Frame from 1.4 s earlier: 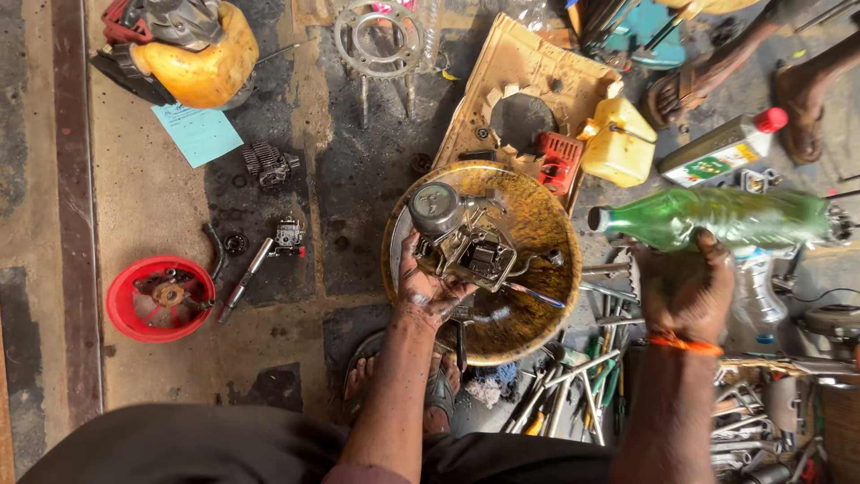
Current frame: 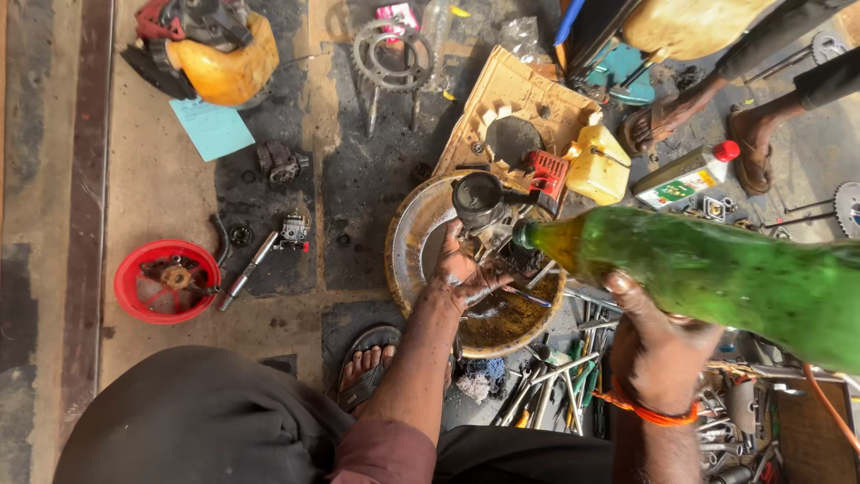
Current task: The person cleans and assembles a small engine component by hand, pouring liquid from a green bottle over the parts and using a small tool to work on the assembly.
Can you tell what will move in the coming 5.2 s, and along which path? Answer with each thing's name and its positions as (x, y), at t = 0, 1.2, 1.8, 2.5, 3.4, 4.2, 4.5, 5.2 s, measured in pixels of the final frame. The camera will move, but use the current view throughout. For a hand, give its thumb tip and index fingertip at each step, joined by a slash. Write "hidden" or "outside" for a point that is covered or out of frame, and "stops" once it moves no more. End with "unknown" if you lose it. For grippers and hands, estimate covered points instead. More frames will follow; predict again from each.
green plastic bottle: (705, 273) (692, 250) (713, 237) (713, 229) (728, 233) (699, 245) (696, 259) (734, 236)
small metal engine assembly: (492, 223) (517, 222) (521, 251) (530, 246) (533, 243) (532, 249) (523, 251) (517, 249)
left hand: (452, 216)/(501, 220) (481, 217)/(504, 231) (505, 227)/(504, 241) (508, 240)/(515, 235) (526, 242)/(508, 212) (505, 220)/(503, 219) (515, 219)/(502, 242) (490, 230)/(491, 231)
right hand: (626, 284)/(673, 262) (639, 263)/(703, 235) (664, 254)/(695, 230) (664, 244)/(745, 218) (683, 249)/(741, 226) (619, 261)/(685, 230) (623, 267)/(689, 232) (709, 241)/(730, 220)

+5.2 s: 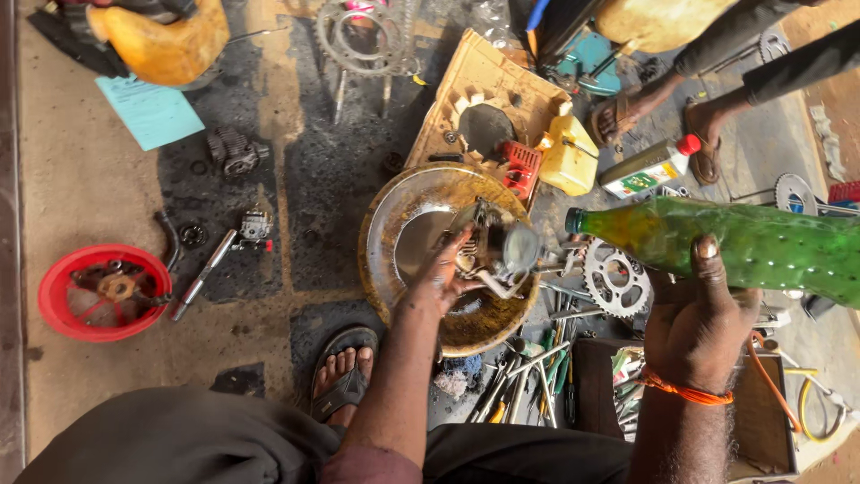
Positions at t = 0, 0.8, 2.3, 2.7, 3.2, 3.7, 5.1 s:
green plastic bottle: (732, 243) (734, 271) (720, 294) (722, 318) (751, 333) (734, 327) (691, 316)
small metal engine assembly: (494, 250) (463, 283) (468, 248) (470, 245) (474, 237) (470, 241) (463, 240)
left hand: (467, 231)/(466, 231) (453, 239)/(467, 237) (438, 246)/(461, 248) (428, 234)/(434, 234) (435, 217)/(424, 212) (433, 218)/(437, 218) (442, 212)/(455, 217)
right hand: (709, 248)/(726, 225) (661, 283)/(736, 264) (652, 300)/(725, 287) (707, 305)/(693, 289) (685, 333)/(755, 332) (672, 330)/(752, 317) (629, 326)/(693, 307)

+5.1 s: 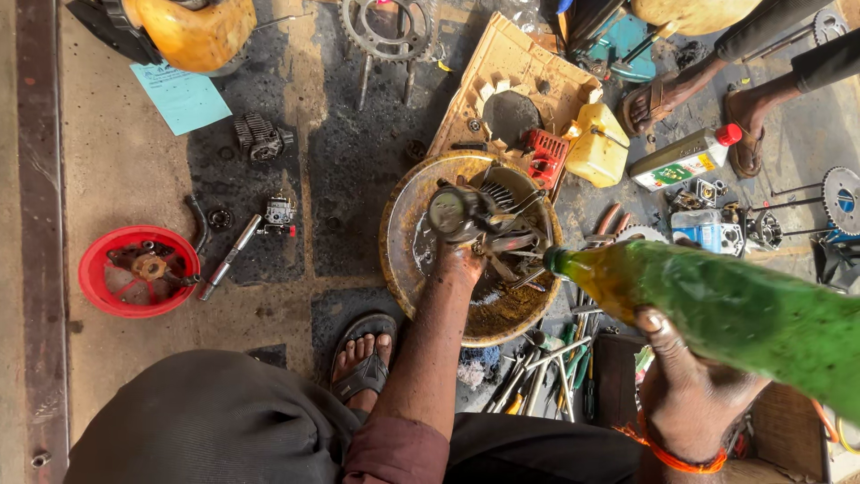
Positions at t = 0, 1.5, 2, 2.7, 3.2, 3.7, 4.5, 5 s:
green plastic bottle: (719, 309) (746, 279) (802, 310) (785, 303) (764, 282) (776, 291) (719, 284) (704, 294)
small metal engine assembly: (481, 226) (491, 203) (516, 217) (499, 218) (500, 235) (515, 235) (516, 240) (506, 228)
left hand: (461, 196)/(474, 203) (457, 201)/(482, 210) (483, 206)/(509, 220) (480, 215)/(498, 215) (487, 229)/(500, 236) (504, 232)/(519, 232) (508, 226)/(533, 231) (495, 226)/(494, 229)
right hand: (651, 317)/(721, 300) (749, 288)/(791, 272) (766, 300)/(781, 282) (745, 309)/(825, 303) (722, 282)/(770, 265) (719, 291)/(792, 289) (672, 293)/(750, 277) (628, 295)/(690, 271)

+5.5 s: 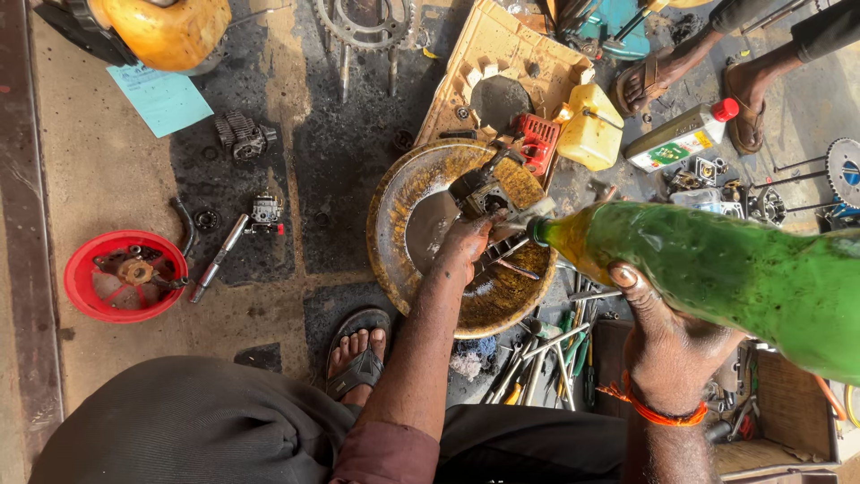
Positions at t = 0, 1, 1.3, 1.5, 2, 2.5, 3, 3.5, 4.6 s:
green plastic bottle: (705, 269) (800, 315) (826, 322) (789, 327) (765, 293) (768, 271) (749, 256) (758, 279) (839, 318)
small metal engine assembly: (494, 208) (497, 180) (497, 199) (502, 199) (491, 188) (485, 191) (486, 199) (479, 182) (472, 197)
left hand: (501, 215)/(485, 228) (484, 180)/(491, 192) (474, 191)/(499, 202) (484, 186)/(509, 197) (473, 181)/(502, 198) (467, 183)/(522, 204) (470, 194)/(524, 210) (476, 184)/(452, 184) (456, 182)/(470, 188)
right hand: (628, 276)/(710, 250) (719, 317)/(816, 304) (727, 313)/(849, 299) (687, 314)/(799, 293) (685, 284)/(787, 279) (683, 266)/(791, 258) (666, 257)/(768, 248) (717, 272)/(720, 254) (749, 304)/(770, 290)

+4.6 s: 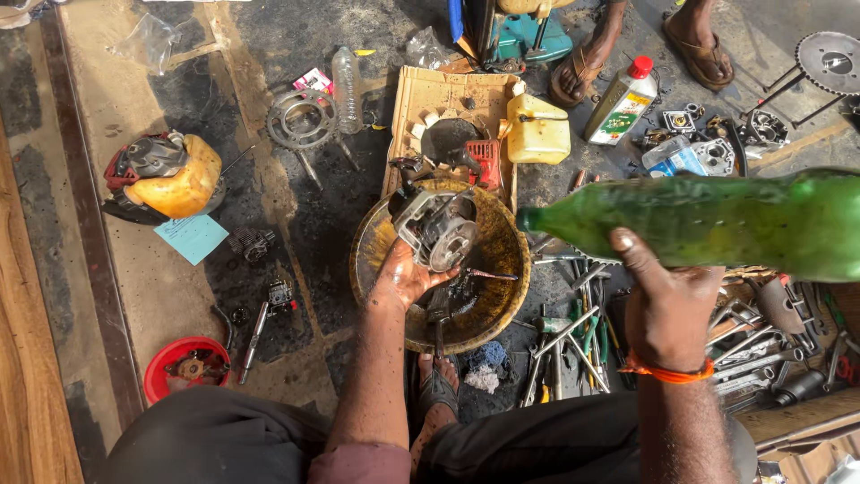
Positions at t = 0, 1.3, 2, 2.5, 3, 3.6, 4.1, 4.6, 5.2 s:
green plastic bottle: (699, 223) (607, 210) (621, 214) (617, 221) (633, 227) (615, 224) (601, 212) (607, 190) (614, 202)
small metal engine assembly: (435, 229) (453, 258) (454, 250) (446, 239) (419, 225) (442, 216) (454, 243) (461, 228) (468, 233)
left hand: (413, 221)/(435, 222) (438, 243)/(450, 264) (419, 239)/(433, 252) (419, 229)/(438, 243) (394, 212)/(447, 214) (441, 218)/(483, 226) (459, 245)/(487, 240) (455, 232)/(495, 239) (467, 230)/(493, 239)
right hand: (620, 238)/(644, 220) (529, 241)/(526, 215) (544, 244)/(563, 209) (544, 250)/(562, 219) (546, 250)/(559, 228) (540, 241)/(587, 210) (531, 234)/(575, 199) (555, 214)/(598, 175) (562, 217)/(606, 184)

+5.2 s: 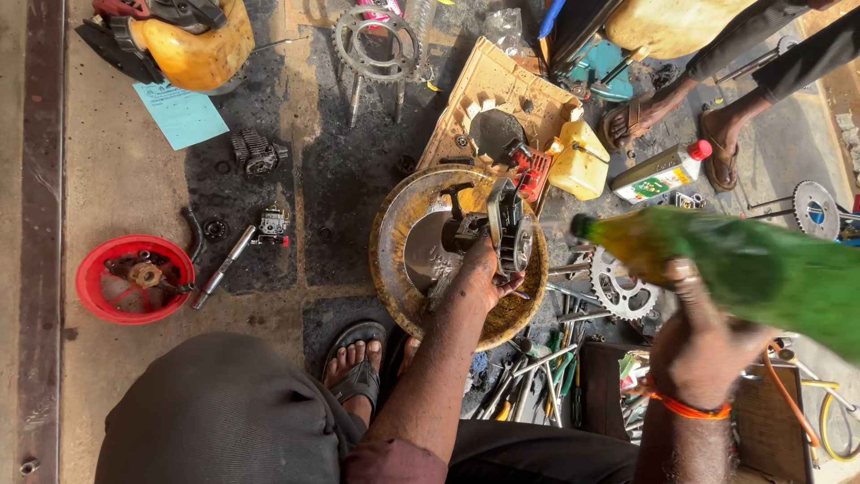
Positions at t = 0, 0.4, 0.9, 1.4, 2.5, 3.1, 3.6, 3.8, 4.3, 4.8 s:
green plastic bottle: (732, 272) (745, 271) (743, 279) (717, 281) (746, 345) (710, 344) (727, 355) (729, 356) (720, 311) (668, 306)
small metal engine assembly: (494, 229) (499, 225) (484, 216) (488, 218) (482, 230) (482, 236) (487, 248) (477, 250) (485, 234) (473, 249)
left hand: (496, 226)/(516, 243) (499, 225)/(506, 232) (497, 221)/(494, 233) (465, 219)/(499, 224) (464, 224)/(523, 227) (472, 220)/(526, 234) (464, 239)/(510, 245) (449, 238)/(485, 250) (468, 231)/(503, 233) (466, 251)/(471, 246)
right hand: (670, 266)/(724, 250) (666, 266)/(734, 247) (650, 279)/(701, 259) (691, 289)/(679, 260) (638, 341)/(654, 322) (624, 348)/(617, 319) (624, 355)/(639, 331) (641, 352)/(670, 330) (713, 302)/(690, 287) (690, 298)/(655, 285)

